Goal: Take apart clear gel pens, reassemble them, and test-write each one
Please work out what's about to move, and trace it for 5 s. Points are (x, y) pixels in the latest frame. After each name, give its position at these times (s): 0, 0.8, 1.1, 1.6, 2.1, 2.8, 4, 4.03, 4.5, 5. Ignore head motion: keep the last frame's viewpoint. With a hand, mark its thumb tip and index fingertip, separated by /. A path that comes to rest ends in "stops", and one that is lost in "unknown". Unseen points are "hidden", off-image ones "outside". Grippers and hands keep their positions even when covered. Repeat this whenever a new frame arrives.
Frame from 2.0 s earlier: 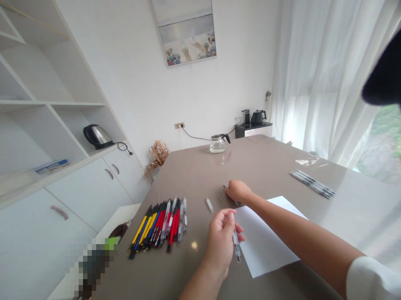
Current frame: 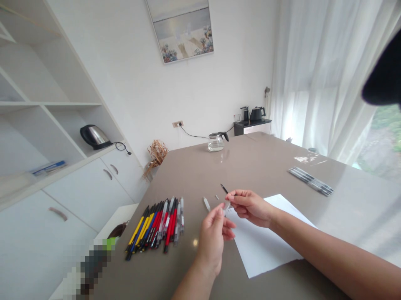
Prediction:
clear pen barrel: (226, 208) (231, 215) (232, 215) (231, 216) (232, 215) (232, 215) (243, 198) (241, 201) (238, 227) (239, 203)
black pen push button: hidden hidden hidden (231, 195) (235, 182) (234, 188) (237, 190) stops
left hand: (222, 209)/(226, 206) (238, 222)/(239, 219) (238, 223)/(239, 220) (238, 223)/(238, 220) (237, 224)/(238, 221) (239, 224)/(238, 221) (224, 211)/(235, 214) (225, 211)/(235, 214) (237, 219)/(243, 221) (218, 210)/(226, 205)
right hand: (233, 199)/(231, 200) (233, 199)/(233, 202) (233, 197)/(229, 200) (235, 192)/(230, 194) (236, 184)/(235, 184) (234, 189)/(235, 188) (248, 194)/(247, 195) (246, 196)/(245, 198) (237, 206)/(237, 212) (242, 199)/(240, 200)

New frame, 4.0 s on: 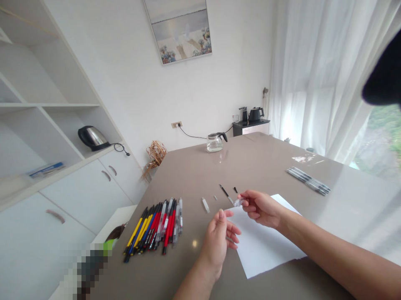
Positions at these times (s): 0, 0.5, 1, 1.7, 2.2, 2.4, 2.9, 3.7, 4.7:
clear pen barrel: (239, 202) (236, 227) (236, 203) (233, 227) (227, 223) (230, 222) (233, 219) (233, 220) (253, 180)
left hand: (222, 212)/(233, 215) (234, 219)/(241, 221) (216, 210)/(224, 206) (233, 220)/(235, 214) (226, 216)/(232, 214) (228, 219)/(233, 213) (231, 220)/(236, 213) (232, 221)/(236, 214) (252, 239)/(255, 233)
right hand: (244, 196)/(243, 198) (235, 206)/(235, 212) (240, 199)/(237, 200) (235, 209)/(236, 215) (237, 207)/(234, 211) (237, 206)/(234, 209) (244, 186)/(242, 189) (245, 187)/(245, 189) (254, 177)/(259, 187)

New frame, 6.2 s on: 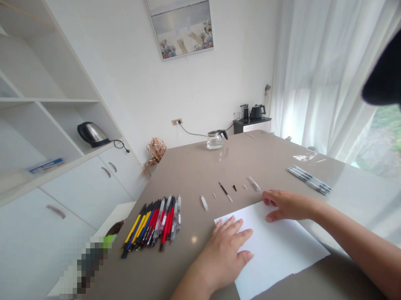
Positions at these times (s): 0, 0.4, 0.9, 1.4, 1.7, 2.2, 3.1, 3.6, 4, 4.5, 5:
clear pen barrel: (254, 183) (254, 183) (254, 183) (254, 183) (257, 184) (259, 181) (233, 201) (225, 207) (226, 206) stops
left hand: (254, 256)/(255, 233) (258, 268)/(255, 236) (260, 272)/(255, 239) (260, 272)/(254, 240) (260, 271)/(254, 239) (260, 271)/(255, 239) (234, 223)/(230, 209) (228, 215)/(231, 212) (229, 214)/(232, 215) (230, 215)/(233, 215) (231, 216)/(234, 216)
right hand: (271, 218)/(269, 207) (265, 219)/(266, 209) (266, 183)/(267, 188) (254, 174)/(260, 180) (255, 181)/(259, 183) (261, 181)/(264, 183) (234, 197)/(234, 199) (230, 202)/(231, 205) (252, 173)/(253, 178) (248, 184)/(248, 186) (245, 186)/(243, 187)

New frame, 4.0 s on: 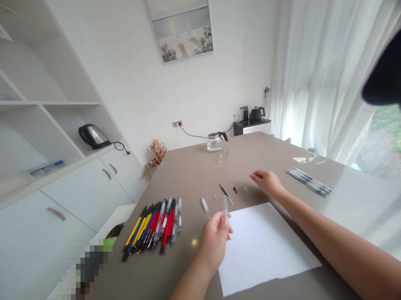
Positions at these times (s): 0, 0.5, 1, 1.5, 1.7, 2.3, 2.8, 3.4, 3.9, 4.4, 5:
clear pen barrel: (226, 208) (227, 209) (228, 209) (228, 209) (228, 209) (228, 209) (229, 209) (229, 209) (228, 209) (228, 209) (212, 206)
small white pen click cam: (245, 189) (245, 189) (244, 188) (246, 187) (247, 179) (238, 174) (233, 182) (230, 195) (230, 196) (228, 195) hidden
left hand: (229, 216)/(233, 218) (230, 217)/(233, 217) (231, 218)/(234, 218) (232, 218)/(233, 219) (232, 219)/(234, 218) (231, 219)/(234, 218) (228, 216)/(234, 217) (227, 216)/(233, 217) (228, 215)/(233, 217) (227, 216)/(233, 216) (212, 208)/(219, 207)
right hand: (252, 175)/(253, 180) (248, 186)/(248, 188) (245, 189)/(243, 190) (248, 186)/(248, 189) (251, 180)/(247, 180) (241, 175)/(241, 179) (238, 183)/(235, 184) (234, 196)/(229, 197) (234, 196)/(229, 198) (234, 194)/(226, 193) (244, 176)/(243, 180)

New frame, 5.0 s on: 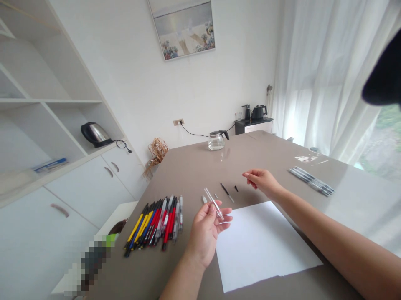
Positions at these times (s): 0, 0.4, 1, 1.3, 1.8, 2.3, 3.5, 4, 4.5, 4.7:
clear pen barrel: (214, 203) (214, 204) (215, 205) (220, 208) (227, 210) (229, 211) (224, 210) (217, 206) stops
black ink refill: (227, 193) (227, 193) (227, 193) (227, 193) (227, 193) (227, 193) (227, 193) (230, 191) (238, 193) (241, 192)
black pen push button: (236, 188) (236, 188) (236, 189) (237, 188) (239, 186) (229, 194) hidden hidden hidden hidden
left hand: (214, 206)/(220, 205) (215, 206)/(219, 205) (216, 207)/(219, 208) (224, 210)/(227, 212) (232, 216)/(234, 217) (232, 216)/(234, 216) (224, 212)/(231, 211) (219, 207)/(223, 207) (219, 208)/(223, 207) (222, 210)/(225, 208)
right hand: (245, 175)/(244, 178) (245, 177)/(244, 181) (244, 191)/(235, 190) (242, 184)/(238, 182) (240, 187)/(239, 188) (232, 194)/(230, 192) (234, 184)/(233, 191) (233, 198)/(230, 199) (245, 194)/(241, 196) (248, 195)/(243, 197)

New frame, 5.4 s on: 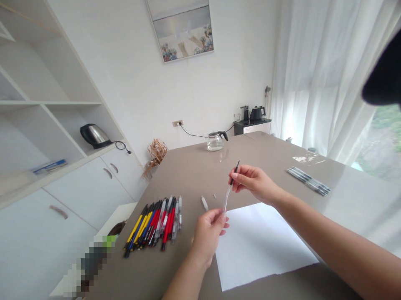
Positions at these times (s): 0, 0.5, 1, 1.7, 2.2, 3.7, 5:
clear pen barrel: (225, 208) (226, 209) (227, 218) (203, 207) (207, 209) (217, 211) (198, 205)
black ink refill: (232, 179) (230, 184) (228, 199) (200, 190) (204, 189) (217, 190) (196, 186)
small metal pen spring: (214, 196) (214, 196) (214, 196) (214, 195) (213, 180) (216, 174) (194, 171)
frosted pen grip tip: (204, 203) (204, 203) (204, 203) (204, 203) (204, 203) (204, 203) (206, 189)
left hand: (226, 213)/(227, 211) (226, 213)/(230, 212) (225, 214)/(234, 215) (203, 203)/(207, 200) (205, 204)/(211, 201) (217, 207)/(222, 205) (198, 201)/(203, 197)
right hand: (234, 176)/(232, 180) (231, 181)/(229, 186) (228, 189)/(226, 198) (217, 193)/(219, 193) (214, 181)/(214, 183) (218, 170)/(215, 173) (209, 194)/(212, 195)

